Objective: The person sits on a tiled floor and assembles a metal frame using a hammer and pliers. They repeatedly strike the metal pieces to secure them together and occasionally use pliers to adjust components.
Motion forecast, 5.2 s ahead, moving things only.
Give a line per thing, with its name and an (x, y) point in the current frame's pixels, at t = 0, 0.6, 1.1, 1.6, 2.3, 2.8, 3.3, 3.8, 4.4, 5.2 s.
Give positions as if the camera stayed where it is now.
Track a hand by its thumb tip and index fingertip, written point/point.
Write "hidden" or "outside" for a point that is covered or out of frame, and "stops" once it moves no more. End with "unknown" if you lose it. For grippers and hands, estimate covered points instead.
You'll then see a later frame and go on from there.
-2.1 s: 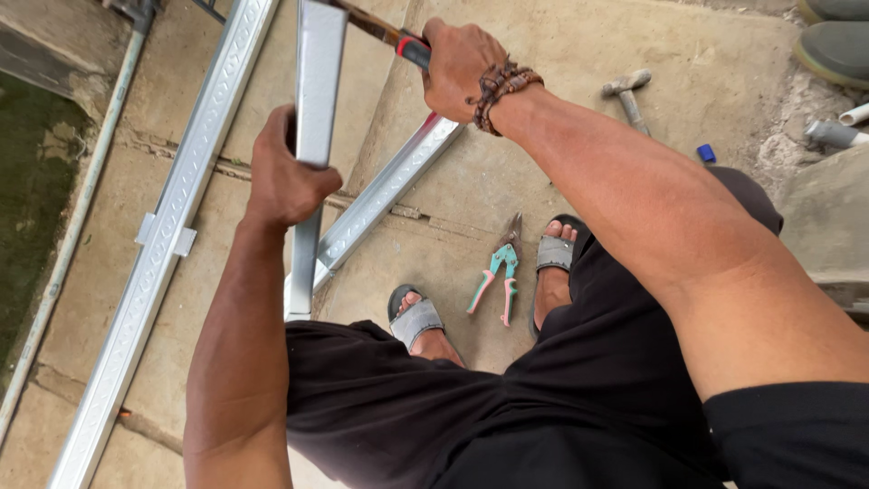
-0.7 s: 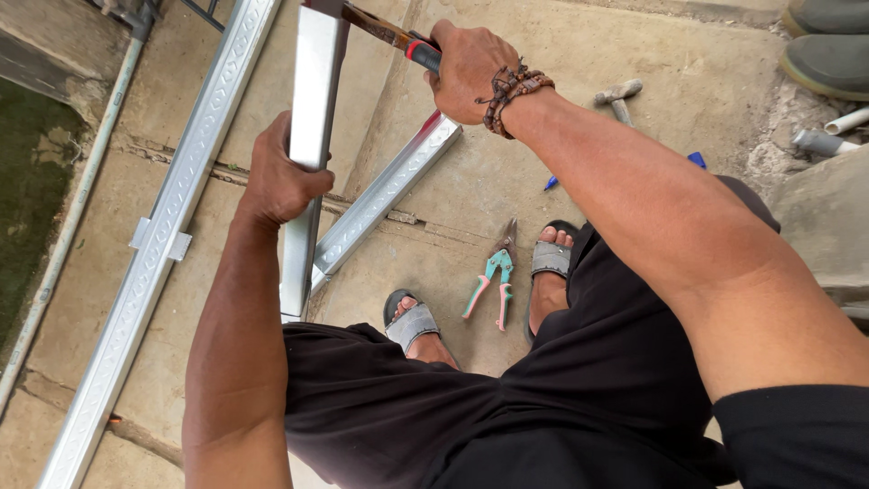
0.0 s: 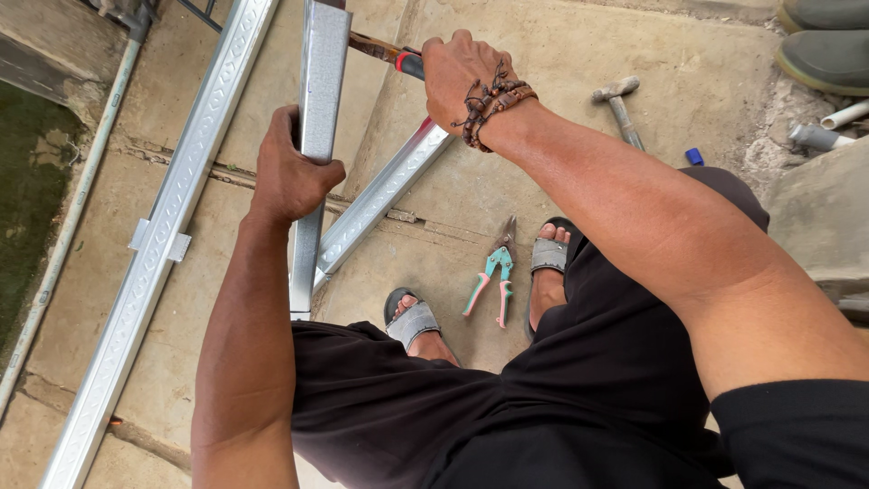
short silver metal channel: (315, 152) (296, 153) (307, 159) (318, 161) (314, 161) (322, 161) (326, 165) (311, 172) (320, 182) (318, 182)
red and black pliers: (405, 61) (410, 75) (415, 75) (413, 76) (418, 77) (426, 55) (429, 63) (437, 80) (408, 92) (405, 96)
left hand: (335, 172)/(308, 116) (310, 187)/(317, 148) (318, 184)/(318, 145) (335, 189)/(318, 134) (325, 189)/(326, 146) (339, 188)/(322, 134) (335, 193)/(327, 140) (316, 199)/(320, 170) (322, 212)/(329, 180) (321, 214)/(332, 181)
right hand: (448, 91)/(443, 64) (434, 101)/(438, 80) (448, 101)/(448, 98) (446, 101)/(451, 85) (441, 96)/(440, 80) (462, 81)/(458, 65) (439, 92)/(454, 71) (462, 100)/(456, 86) (426, 108)/(403, 72) (421, 114)/(397, 69)

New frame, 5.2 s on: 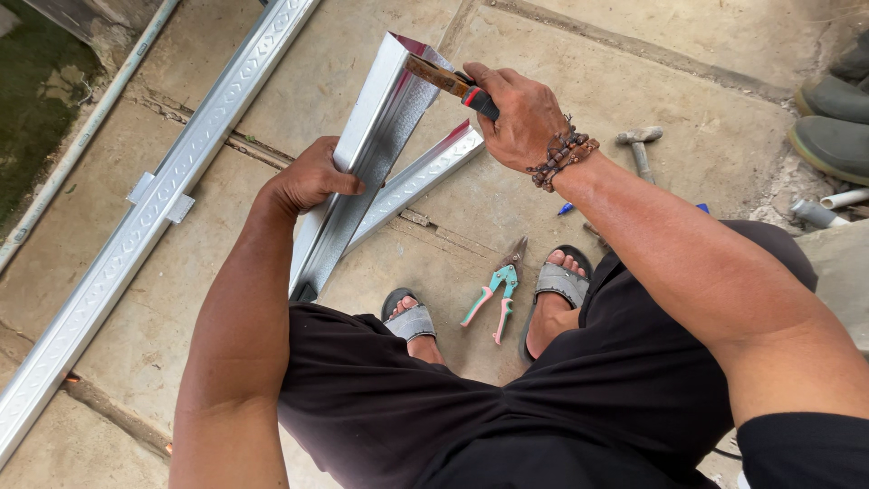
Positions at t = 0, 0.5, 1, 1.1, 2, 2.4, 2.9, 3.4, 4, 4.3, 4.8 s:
short silver metal channel: (360, 160) (365, 160) (364, 145) (369, 151) (366, 154) (369, 154) (368, 148) (379, 149) (375, 151) (378, 153) (381, 138)
red and black pliers: (470, 92) (474, 102) (476, 99) (481, 101) (476, 100) (473, 102) (471, 107) (482, 110) (474, 117) stops
left hand: (358, 192)/(371, 162) (375, 194)/(379, 155) (376, 177)/(364, 140) (377, 181)/(374, 143) (375, 181)/(374, 145) (377, 184)/(378, 150) (375, 175)/(370, 142) (381, 177)/(381, 145) (380, 179)/(384, 144) (381, 181)/(385, 146) (385, 164)/(365, 134)
right hand: (480, 113)/(469, 65) (466, 125)/(477, 95) (481, 126)/(493, 108) (480, 124)/(486, 103) (486, 118)/(474, 73) (485, 116)/(474, 71) (470, 126)/(482, 114) (488, 129)/(488, 113) (484, 130)/(477, 101) (477, 134)/(481, 117) (492, 140)/(493, 130)

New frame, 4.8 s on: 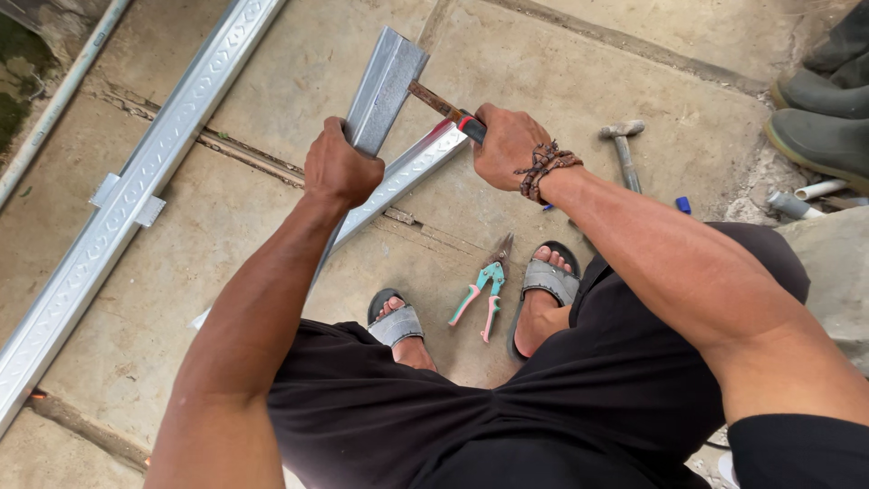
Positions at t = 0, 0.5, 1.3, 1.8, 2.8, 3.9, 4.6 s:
short silver metal channel: (363, 139) (364, 152) (366, 156) (367, 156) (370, 158) (387, 159) (386, 162)
red and black pliers: (463, 121) (466, 123) (452, 128) (454, 136) (478, 118) (480, 122) (485, 114)
left hand: (367, 166)/(345, 135) (366, 180)/(371, 147) (369, 185)/(371, 151) (370, 183)/(372, 149) (373, 184)/(376, 151) (392, 186)/(376, 148) (391, 188)/(375, 148)
right hand: (479, 140)/(479, 130) (481, 139)/(467, 109) (467, 143)/(454, 105) (454, 152)/(464, 135) (481, 140)/(482, 102) (480, 143)/(483, 122) (483, 134)/(489, 106)

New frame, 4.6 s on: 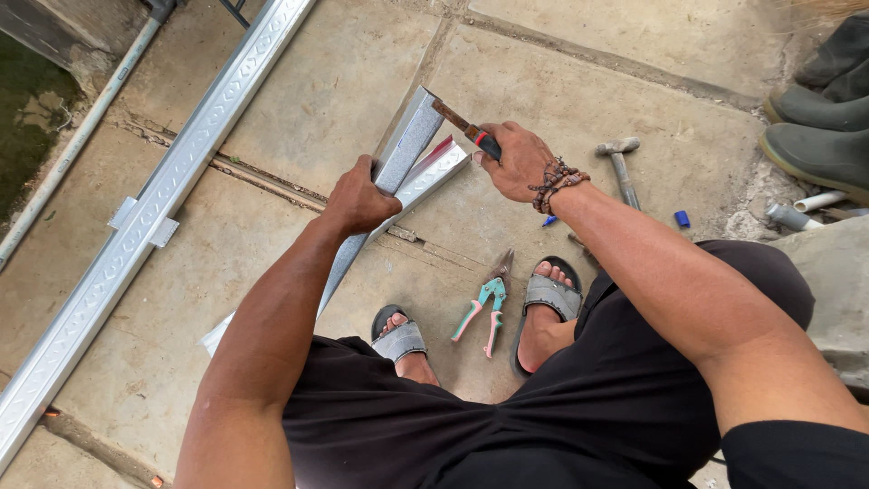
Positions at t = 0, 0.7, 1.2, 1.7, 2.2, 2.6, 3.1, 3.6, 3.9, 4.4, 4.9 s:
short silver metal channel: (386, 183) (390, 182) (385, 183) (389, 183) (389, 182) (390, 182) (388, 183) (392, 183) (390, 181) (391, 181) (359, 171)
red and black pliers: (479, 137) (480, 139) (471, 145) (475, 144) (465, 152) (470, 155) (463, 159) (464, 162) (462, 158) (467, 154) (491, 165)
left hand: (391, 208)/(375, 171) (396, 206)/(378, 172) (392, 206)/(377, 171) (396, 205)/(378, 172) (395, 208)/(379, 173) (397, 205)/(377, 171) (393, 208)/(377, 171) (398, 206)/(378, 173) (396, 206)/(377, 171) (399, 207)/(379, 173) (366, 198)/(366, 175)
right hand: (477, 156)/(483, 129) (476, 160)/(492, 148) (469, 162)/(470, 134) (471, 163)/(483, 150) (467, 171)/(471, 148) (465, 173)/(476, 158) (469, 175)/(459, 140) (464, 176)/(472, 162) (470, 176)/(464, 156) (461, 175)/(478, 161) (494, 180)/(480, 162)

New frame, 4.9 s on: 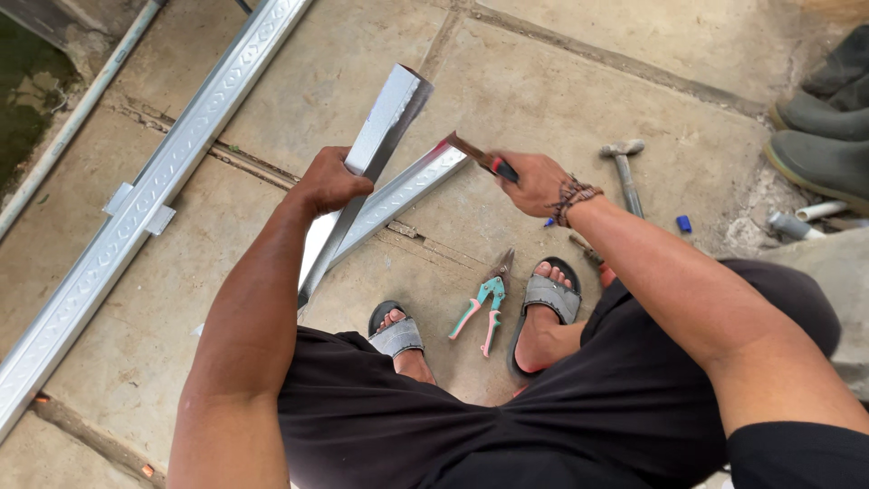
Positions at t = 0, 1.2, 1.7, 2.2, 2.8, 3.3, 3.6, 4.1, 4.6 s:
short silver metal channel: (361, 166) (416, 210) (444, 191) (479, 169) (479, 165) (521, 118) (521, 119) (503, 140) (482, 171)
red and black pliers: (494, 163) (558, 199) stops
grey hammer: (626, 182) (626, 182) (632, 176) (583, 139) (574, 149) (567, 137) (571, 131) (561, 143) (557, 143)
left hand: (368, 193)/(368, 169) (505, 162)/(499, 154) (511, 144)/(507, 142) (513, 133)/(507, 132) (512, 133)/(506, 132) (513, 119)/(506, 119) (519, 128)/(508, 115) (512, 148)/(491, 122) (469, 185)/(463, 174)
right hand: (498, 179)/(484, 161) (626, 174)/(653, 163) (629, 177)/(641, 178) (592, 133)/(606, 115) (582, 138)/(594, 120) (576, 116)/(590, 99) (575, 120)/(591, 104) (569, 136)/(584, 118) (564, 134)/(578, 117)

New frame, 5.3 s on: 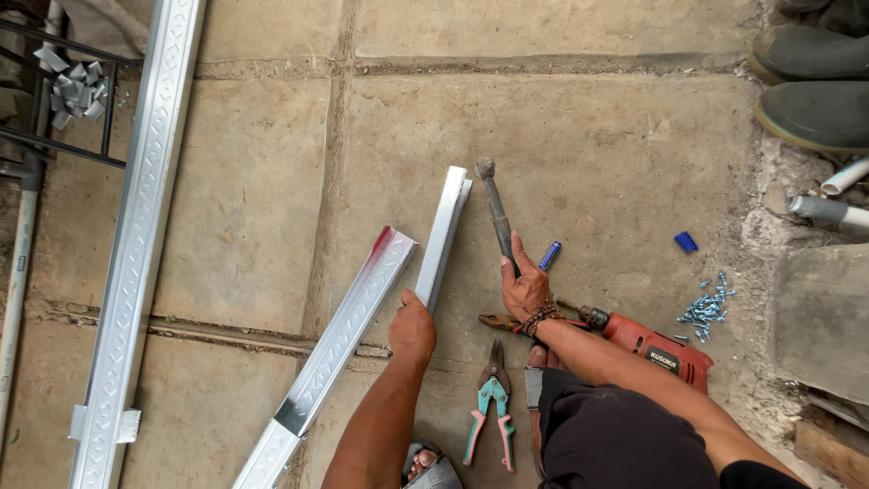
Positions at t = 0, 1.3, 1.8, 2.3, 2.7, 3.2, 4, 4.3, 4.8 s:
short silver metal channel: (428, 289) (426, 284) (424, 283) (424, 285) (423, 284) (439, 322) (419, 358) (413, 368) (376, 379)
grey hammer: (500, 221) (499, 217) (490, 220) (495, 210) (500, 206) (606, 206) (591, 226) (595, 224) (604, 236)
left hand: (415, 310)/(408, 301) (416, 307)/(408, 300) (414, 304)/(406, 295) (413, 301)/(406, 295) (410, 304)/(397, 287) (460, 328)/(429, 304) (435, 342)/(445, 345) (409, 368)/(413, 362) (344, 411)/(353, 407)
right hand: (495, 245)/(509, 209) (495, 244)/(509, 209) (492, 249)/(502, 214) (494, 238)/(507, 204) (503, 231)/(516, 200) (598, 232)/(619, 206) (588, 255)/(602, 229) (593, 255)/(606, 228) (599, 259)/(609, 232)

